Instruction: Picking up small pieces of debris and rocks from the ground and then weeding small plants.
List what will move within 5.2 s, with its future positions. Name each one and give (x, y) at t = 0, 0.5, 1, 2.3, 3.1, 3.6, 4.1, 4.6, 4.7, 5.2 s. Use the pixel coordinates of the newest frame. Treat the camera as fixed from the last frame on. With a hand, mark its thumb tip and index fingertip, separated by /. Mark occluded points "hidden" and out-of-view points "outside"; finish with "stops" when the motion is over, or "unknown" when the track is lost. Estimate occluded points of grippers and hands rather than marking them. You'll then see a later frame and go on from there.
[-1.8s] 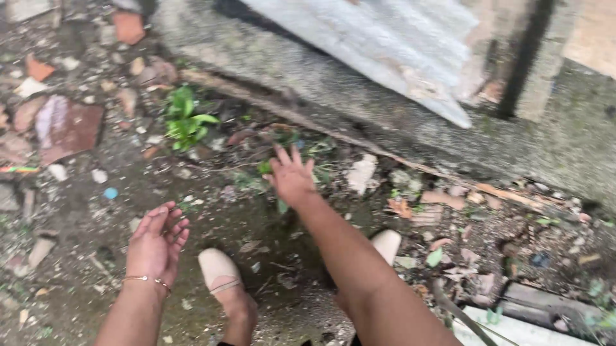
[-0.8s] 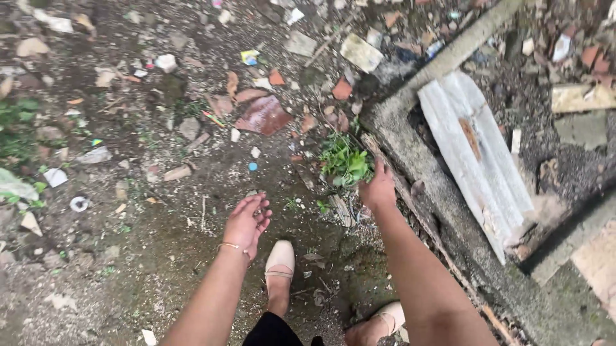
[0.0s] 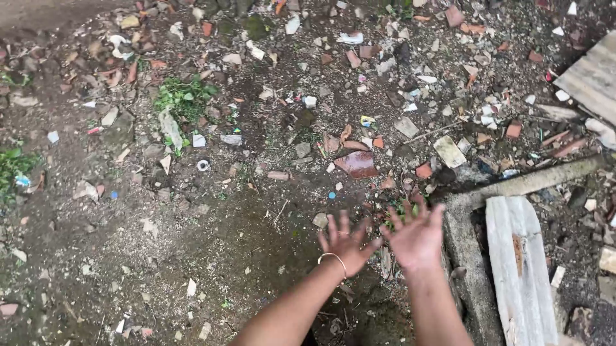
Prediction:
left hand: (379, 241)/(369, 215) (416, 243)/(419, 217) (383, 182)/(383, 171) outside outside outside outside outside outside outside
right hand: (444, 205)/(417, 199) (478, 217)/(462, 206) outside outside outside outside outside outside outside outside

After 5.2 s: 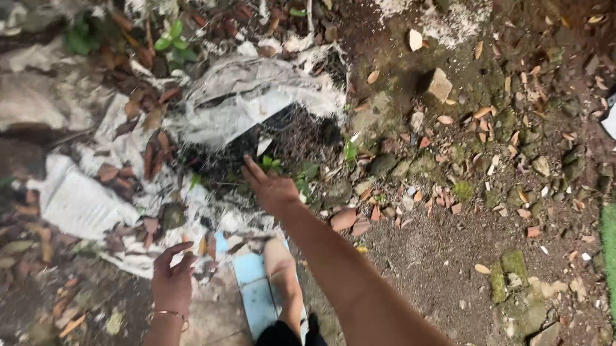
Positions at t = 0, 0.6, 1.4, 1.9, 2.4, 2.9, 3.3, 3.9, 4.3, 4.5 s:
bunch of leafy green weeds: (289, 177) (275, 110) (234, 34) (367, 112) (410, 185) (424, 191) (588, 193) outside (593, 59) (569, 69)
left hand: (192, 251)/(189, 243) (189, 222)/(185, 215) (158, 253)/(154, 247) (190, 195)/(187, 188) (227, 189)/(226, 178) (285, 185)/(282, 180) (417, 132)/(413, 126) (500, 22)/(493, 26) outside outside
right hand: (268, 189)/(244, 166) (249, 123)/(237, 109) (218, 51)/(208, 44) (340, 110)/(343, 106) (384, 179)/(376, 168) (408, 184)/(405, 182) (566, 185)/(565, 185) outside (567, 47)/(561, 49) (543, 61)/(546, 58)

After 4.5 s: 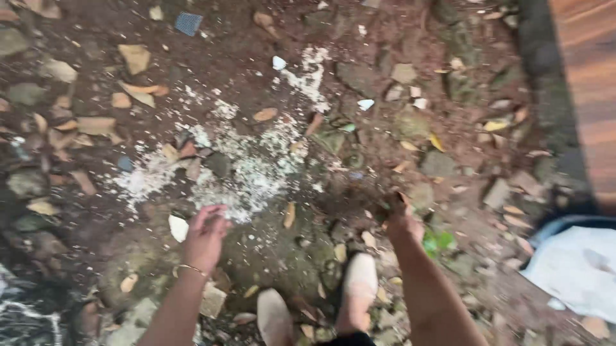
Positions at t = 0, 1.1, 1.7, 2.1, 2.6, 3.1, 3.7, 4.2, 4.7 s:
bunch of leafy green weeds: (425, 234) hidden outside outside outside outside outside outside outside
right hand: (391, 219)/(402, 207) (404, 76)/(418, 72) outside outside outside outside outside outside outside

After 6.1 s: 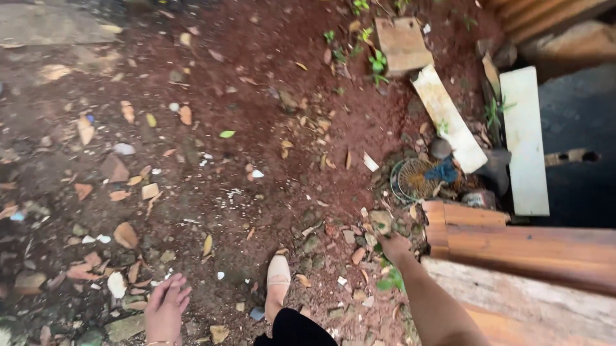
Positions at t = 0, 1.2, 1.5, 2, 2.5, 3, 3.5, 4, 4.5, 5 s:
bunch of leafy green weeds: (388, 269) (458, 165) (461, 131) (451, 146) (449, 118) (387, 73) (381, 63) (376, 51) (357, 55) (352, 42)
left hand: (174, 283)/(177, 277) (298, 92)/(297, 94) (336, 69)/(336, 71) (359, 92)/(359, 93) (377, 92)/(378, 93) (354, 85)/(354, 85) (340, 73)/(339, 73) (336, 67)/(336, 66) stops
right hand: (378, 237)/(387, 234) (444, 144)/(448, 147) (439, 119)/(439, 121) (434, 133)/(438, 132) (427, 112)/(428, 112) (372, 71)/(370, 64) (366, 61)/(365, 57) (363, 43)/(361, 39) (342, 56)/(340, 57) (336, 41)/(334, 40)

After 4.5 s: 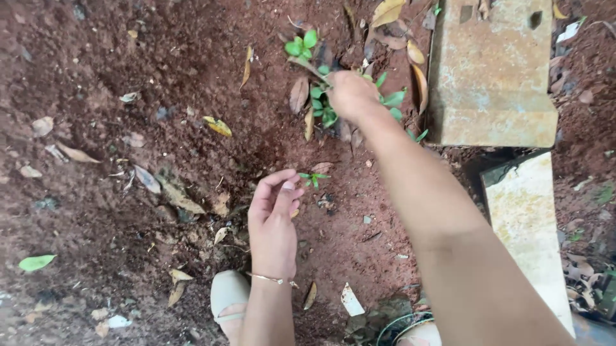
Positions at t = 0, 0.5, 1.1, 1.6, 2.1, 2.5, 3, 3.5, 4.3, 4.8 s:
bunch of leafy green weeds: (371, 98) (365, 68) (350, 122) (344, 112) outside stops
left hand: (288, 184)/(293, 175) (278, 181)/(283, 171) (275, 191)/(280, 181) (274, 183)/(279, 173) (299, 210)/(310, 205) unknown
right hand: (333, 95)/(331, 93) (320, 59)/(321, 50) (330, 118)/(328, 118) (344, 117)/(347, 114) (427, 36)/(439, 22) (518, 248)/(514, 221) unknown

